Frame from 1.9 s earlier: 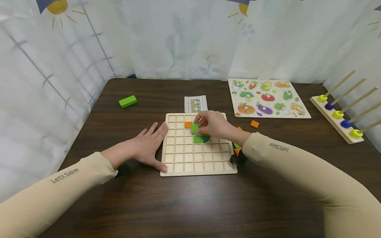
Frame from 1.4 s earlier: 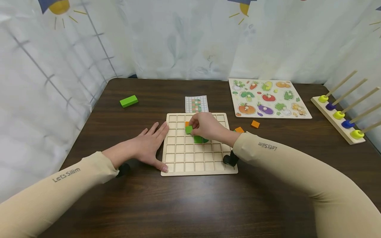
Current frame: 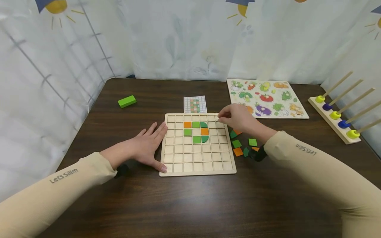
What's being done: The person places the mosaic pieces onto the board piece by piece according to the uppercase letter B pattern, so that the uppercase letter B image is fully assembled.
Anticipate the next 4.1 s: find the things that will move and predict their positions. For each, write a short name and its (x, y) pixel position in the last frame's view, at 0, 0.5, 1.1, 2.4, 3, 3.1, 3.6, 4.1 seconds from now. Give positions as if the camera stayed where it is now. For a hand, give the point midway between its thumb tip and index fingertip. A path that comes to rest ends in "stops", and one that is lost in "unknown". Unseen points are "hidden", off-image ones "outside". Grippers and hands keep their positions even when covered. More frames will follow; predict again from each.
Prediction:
orange square tile: (253, 124) (252, 124) (252, 125) (188, 139) stops
right hand: (213, 120) (248, 124) (248, 127) (183, 141) (182, 142) (182, 143) (181, 142) (201, 131)

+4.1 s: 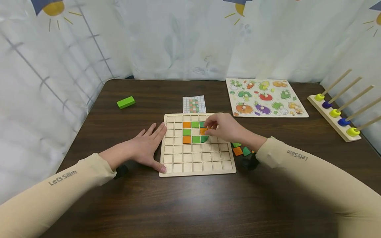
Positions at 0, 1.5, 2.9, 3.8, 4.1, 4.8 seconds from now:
light green square tile: hidden (252, 137) (187, 148) stops
right hand: (200, 131) (248, 138) (183, 151) (182, 152) (191, 143) (233, 131)

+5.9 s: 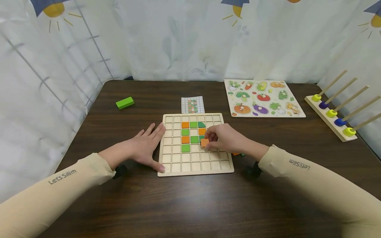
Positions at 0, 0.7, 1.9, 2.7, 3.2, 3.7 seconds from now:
orange square tile: (205, 143) (193, 149) stops
right hand: (200, 146) (188, 153) (190, 151) (193, 146) (226, 132) (229, 136)

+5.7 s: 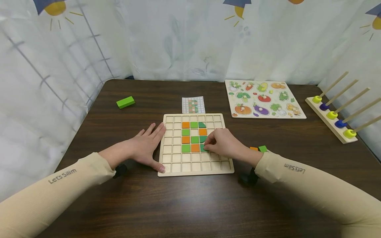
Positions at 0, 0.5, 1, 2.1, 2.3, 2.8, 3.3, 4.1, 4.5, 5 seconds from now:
orange square tile: (254, 149) (254, 149) (254, 149) (253, 145) (243, 139) (207, 149) (188, 155) stops
right hand: (199, 150) (209, 143) (234, 138) (247, 148) (238, 142) (201, 151) (183, 159) (180, 160) (181, 159) (227, 138)

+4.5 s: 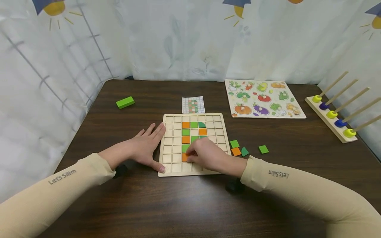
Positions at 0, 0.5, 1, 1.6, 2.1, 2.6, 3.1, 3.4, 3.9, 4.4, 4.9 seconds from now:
light green square tile: (263, 149) (263, 149) (263, 149) (263, 148) (250, 140) (212, 150) (189, 166) stops
right hand: (181, 159) (227, 138) (259, 144) (259, 150) (246, 143) (208, 152) (184, 169) (182, 170) (182, 172) (181, 171) (198, 157)

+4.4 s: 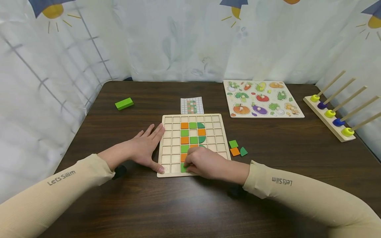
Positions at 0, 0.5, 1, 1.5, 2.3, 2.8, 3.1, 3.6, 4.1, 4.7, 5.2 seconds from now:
orange square tile: (235, 151) (235, 151) (235, 151) (235, 154) (224, 149) (198, 164) (195, 166) stops
right hand: (180, 172) (196, 158) (233, 153) (232, 157) (220, 152) (194, 167) (191, 170) (190, 171) (190, 169) (220, 144) (229, 145)

